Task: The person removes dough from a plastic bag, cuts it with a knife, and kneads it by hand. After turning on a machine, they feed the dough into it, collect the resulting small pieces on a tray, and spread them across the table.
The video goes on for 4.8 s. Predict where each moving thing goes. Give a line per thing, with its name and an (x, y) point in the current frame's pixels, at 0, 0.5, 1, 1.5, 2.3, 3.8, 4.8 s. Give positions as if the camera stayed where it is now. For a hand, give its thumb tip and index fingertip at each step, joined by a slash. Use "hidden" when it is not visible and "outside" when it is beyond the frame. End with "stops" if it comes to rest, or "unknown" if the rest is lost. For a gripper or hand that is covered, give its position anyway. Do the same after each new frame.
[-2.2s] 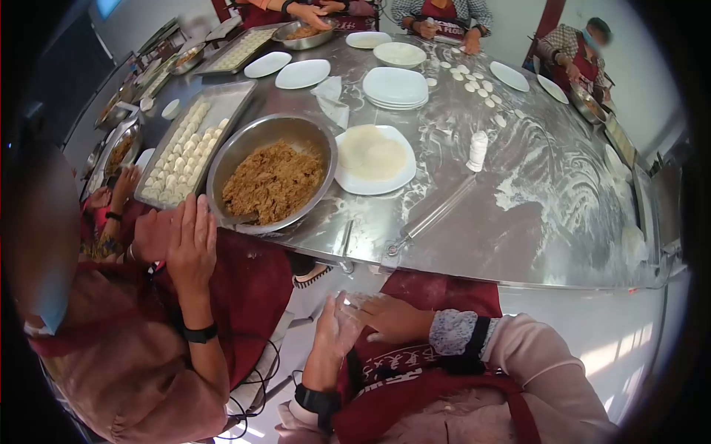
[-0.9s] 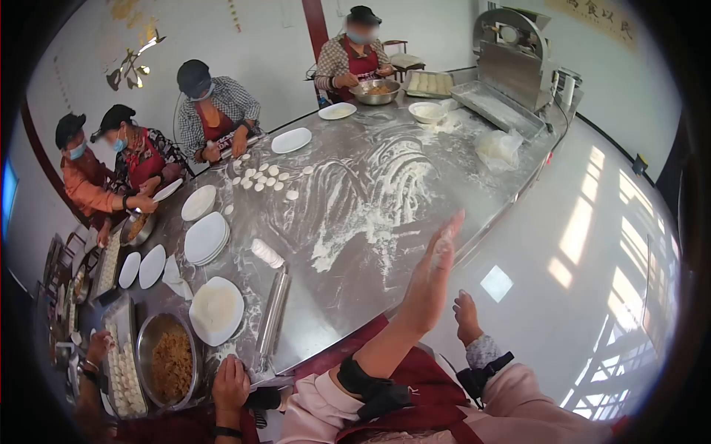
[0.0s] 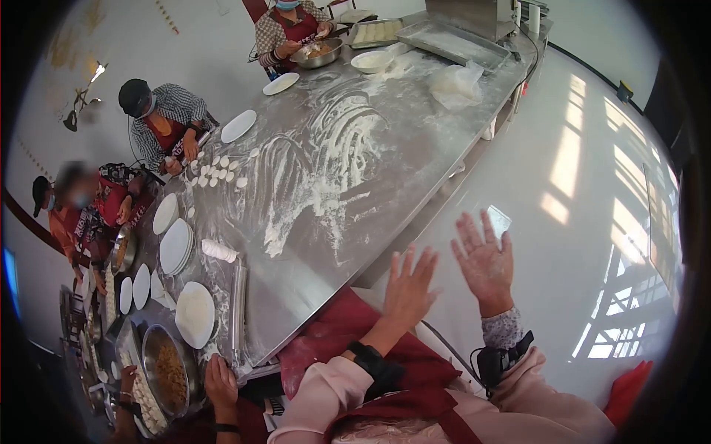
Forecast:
left hand: (439, 287)/(436, 254) (398, 290)/(401, 266) (327, 263)/(336, 256) (272, 292)/(276, 287) (283, 312)/(273, 296) (430, 152)/(430, 155) (430, 111)/(426, 113)
right hand: (500, 226)/(465, 214) (460, 270)/(451, 267) (422, 284)/(416, 281) (363, 259)/(359, 258) (344, 232)/(348, 233) (557, 148)/(555, 149) (465, 59)/(465, 61)

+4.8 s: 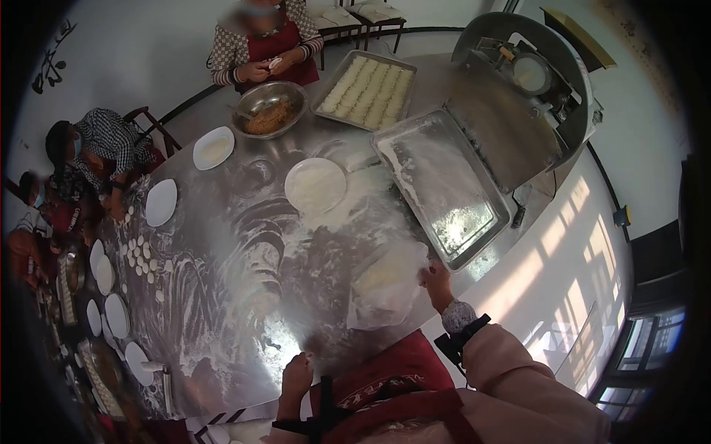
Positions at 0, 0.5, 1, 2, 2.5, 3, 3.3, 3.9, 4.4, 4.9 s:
clear plastic bag: (386, 289) (379, 344) (412, 333) (549, 236) (556, 214) (512, 191) (509, 191) (520, 195) stops
large lump of dough: (381, 275) (381, 275) (381, 275) (381, 275) (381, 275) (381, 275) (381, 275) (381, 275) (381, 286) (368, 308)
cleaver with black handle: hidden hidden hidden (542, 193) (534, 191) (523, 284) (510, 326) (468, 385) (436, 398) (383, 397)
left hand: (310, 363)/(310, 355) (387, 349)/(362, 330) (404, 369)/(394, 362) (534, 230)/(531, 227) (523, 220)/(521, 217) (524, 316)/(513, 316) (509, 339)/(498, 344) (474, 391)/(466, 394) (453, 404)/(448, 408) (412, 406)/(410, 408)
right hand: (419, 270)/(420, 268) (428, 367)/(416, 365) (470, 297)/(461, 275) (566, 233)/(567, 229) (567, 214)/(569, 214) (512, 198)/(512, 197) (519, 203)/(519, 198) (473, 273)/(463, 265) (405, 289)/(381, 268) (387, 310)/(361, 301)

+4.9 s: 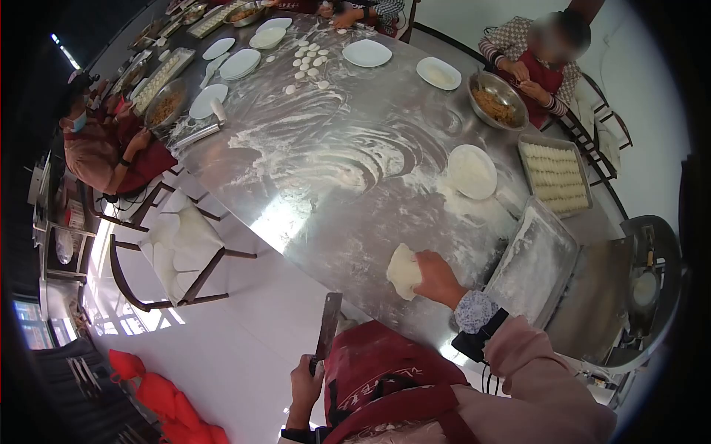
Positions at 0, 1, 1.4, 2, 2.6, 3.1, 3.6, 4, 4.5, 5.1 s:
large lump of dough: (405, 271) (353, 240) (352, 232) (362, 216) (362, 213) (365, 223) (370, 229) stops
triangular piece of dough: hidden hidden hidden hidden hidden (386, 237) (386, 237) (392, 258) (437, 249) (437, 249)
cleaver with black handle: (328, 327) (253, 282) (258, 266) (273, 245) (349, 224) (370, 216) (377, 222) (375, 236) (378, 252) (492, 364)
left hand: (319, 363)/(315, 362) (250, 318)/(248, 318) (255, 310)/(251, 306) (265, 294)/(262, 293) (336, 263)/(329, 260) (356, 258)/(353, 256) (354, 257)/(348, 255) (322, 278)/(315, 278) (337, 279)/(332, 273) (436, 365)/(459, 355)
right hand: (415, 287)/(414, 259) (343, 261)/(352, 228) (343, 242)/(349, 220) (370, 215)/(383, 207) (396, 190)/(404, 173) (378, 199)/(377, 187) (399, 205)/(408, 194) (400, 264)/(405, 241) (435, 280)/(445, 266) (472, 365)/(472, 359)

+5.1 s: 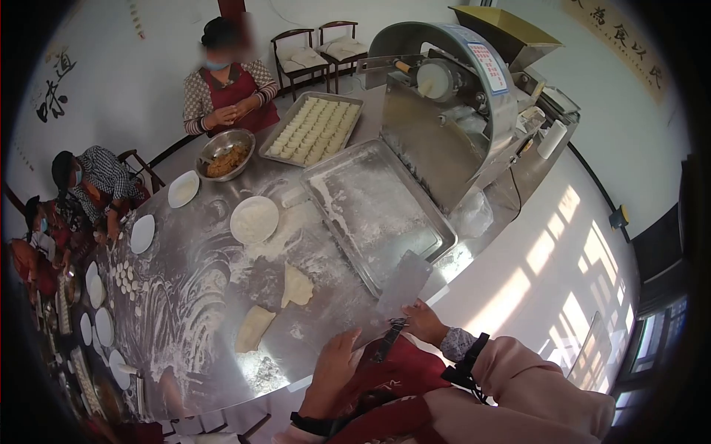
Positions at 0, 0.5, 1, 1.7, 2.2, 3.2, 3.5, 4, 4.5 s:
large lump of dough: (254, 329) (254, 329) (254, 329) (225, 351) (223, 343) (240, 356) (233, 355) (245, 366) (270, 326)
cleaver with black handle: (400, 295) (451, 271) (437, 268) hidden hidden hidden hidden hidden hidden
left hand: (359, 352)/(359, 330) (363, 332)/(360, 321) (272, 355)/(245, 344) (210, 359)/(202, 356) (206, 346)/(204, 349) (225, 358)/(223, 358) (219, 360)/(219, 360) (236, 369)/(231, 369) (229, 353)/(214, 356)
right hand: (404, 307)/(400, 303) (454, 273)/(451, 269) (420, 271)/(418, 270) (217, 348)/(211, 335) (209, 338)/(210, 333) (232, 358)/(226, 351) (217, 351)/(214, 345) (236, 365)/(232, 358) (266, 313)/(269, 309)

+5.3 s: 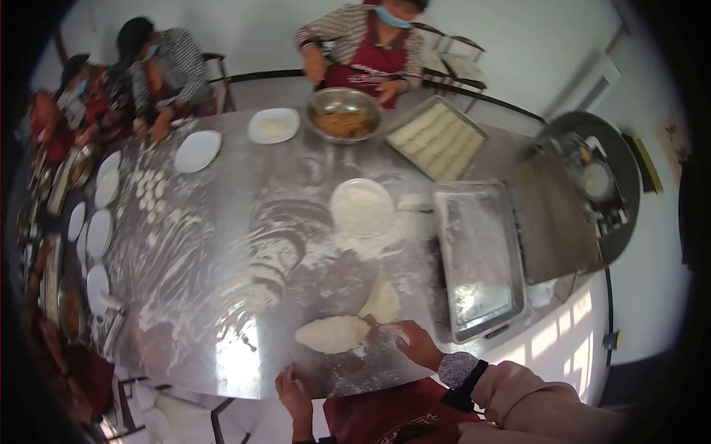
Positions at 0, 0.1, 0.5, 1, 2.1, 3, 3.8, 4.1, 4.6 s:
cleaver with black handle: (505, 326) (505, 326) (505, 326) (509, 319) (308, 385) (253, 366) (247, 378) (220, 400) (234, 382)
left hand: (297, 382)/(290, 370) (305, 393)/(301, 382) (367, 403)/(357, 394) (398, 416)/(396, 406) (328, 415)/(304, 401) (263, 400)/(245, 378) (261, 413)/(242, 392) (246, 433)/(223, 419) (252, 412)/(231, 392)
right hand: (398, 341)/(394, 322) (440, 341)/(436, 329) (523, 330)/(524, 333) (510, 320)/(510, 322) (312, 366)/(317, 366) (256, 350)/(269, 345) (251, 356)/(257, 359) (230, 339)/(226, 333) (256, 401)/(256, 395)

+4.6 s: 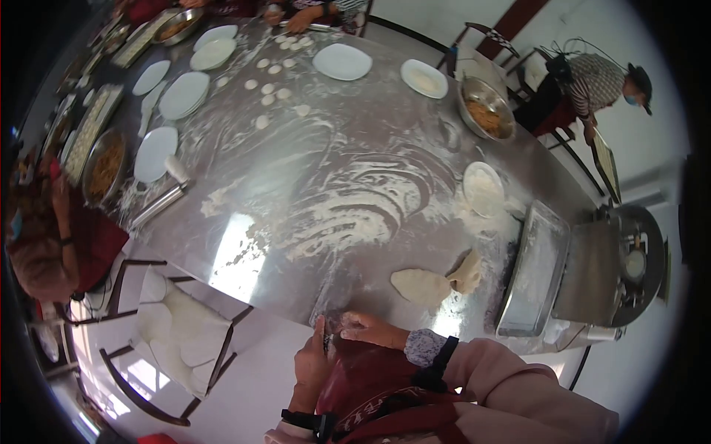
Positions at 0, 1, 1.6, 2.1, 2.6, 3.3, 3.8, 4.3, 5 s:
large lump of dough: (421, 286) (421, 286) (412, 291) (466, 339) (407, 287) (378, 276) stops
cleaver with black handle: (328, 307) (505, 348) (508, 345) (508, 345) (508, 345) (508, 345) (508, 345) (499, 345) (510, 358)
left hand: (329, 344)/(319, 318) (431, 304)/(435, 276) (420, 305)/(430, 282) (468, 346)/(482, 330) (410, 304)/(421, 281) (458, 318)/(463, 298) (458, 350)/(465, 342) (470, 360)/(474, 355) (487, 388)/(493, 365)
right hand: (346, 333)/(340, 326) (503, 351)/(504, 354) (505, 357)/(504, 355) (494, 381)/(493, 378) (481, 379)/(478, 377) (474, 376)/(470, 374) (488, 366)/(485, 364) (499, 344)/(495, 351) (494, 379)/(490, 377)

